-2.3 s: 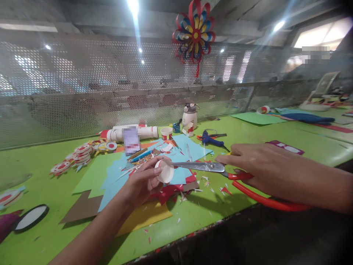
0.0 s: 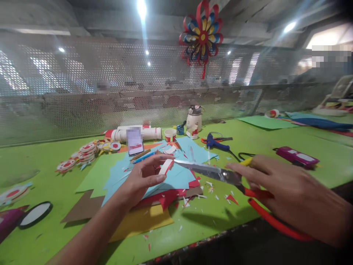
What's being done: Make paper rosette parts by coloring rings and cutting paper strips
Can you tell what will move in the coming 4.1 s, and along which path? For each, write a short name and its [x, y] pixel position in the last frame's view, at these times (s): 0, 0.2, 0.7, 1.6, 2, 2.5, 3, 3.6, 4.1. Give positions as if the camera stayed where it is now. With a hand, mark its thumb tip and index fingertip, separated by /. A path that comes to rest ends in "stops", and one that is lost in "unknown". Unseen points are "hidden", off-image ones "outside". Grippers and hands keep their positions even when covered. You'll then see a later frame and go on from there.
large scissors with red and yellow handles: [231, 177] [232, 199] [226, 203] [223, 206] [222, 205] [223, 205] [219, 206] [211, 205] [212, 206]
left hand: [165, 177]/[171, 159] [166, 177]/[172, 159] [166, 179]/[171, 160] [168, 182]/[175, 162] [169, 182]/[176, 161] [170, 181]/[175, 162] [172, 177]/[174, 156] [174, 178]/[173, 157] [175, 179]/[173, 158]
right hand: [255, 184]/[227, 170] [252, 215]/[228, 190] [244, 216]/[218, 194] [234, 221]/[212, 198] [237, 218]/[214, 197] [233, 218]/[210, 202] [224, 218]/[203, 198] [214, 223]/[201, 198] [216, 224]/[201, 197]

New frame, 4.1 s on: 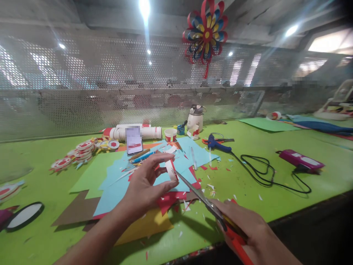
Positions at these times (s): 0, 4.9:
white paper cup base with red trim: [172, 171] [169, 187]
left hand: [177, 182]/[174, 159] [168, 176]/[177, 186]

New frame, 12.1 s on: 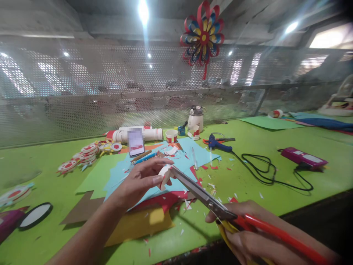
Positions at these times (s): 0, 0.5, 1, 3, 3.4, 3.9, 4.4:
white paper cup base with red trim: [165, 175] [168, 171] [170, 172] [169, 170] [169, 169] [163, 178] [163, 186]
large scissors with red and yellow handles: hidden [213, 216] [214, 219] [233, 205] [227, 213] hidden hidden
left hand: [162, 177]/[172, 164] [172, 181]/[174, 158] [175, 183]/[176, 161] [175, 179]/[176, 159] [174, 179]/[173, 157] [159, 168]/[177, 174] [162, 170]/[173, 182]

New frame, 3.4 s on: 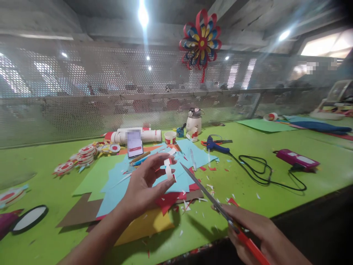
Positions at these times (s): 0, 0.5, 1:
white paper cup base with red trim: [169, 169] [163, 178] [162, 186]
left hand: [173, 180]/[173, 158] [159, 168]/[177, 174] [162, 171]/[173, 182]

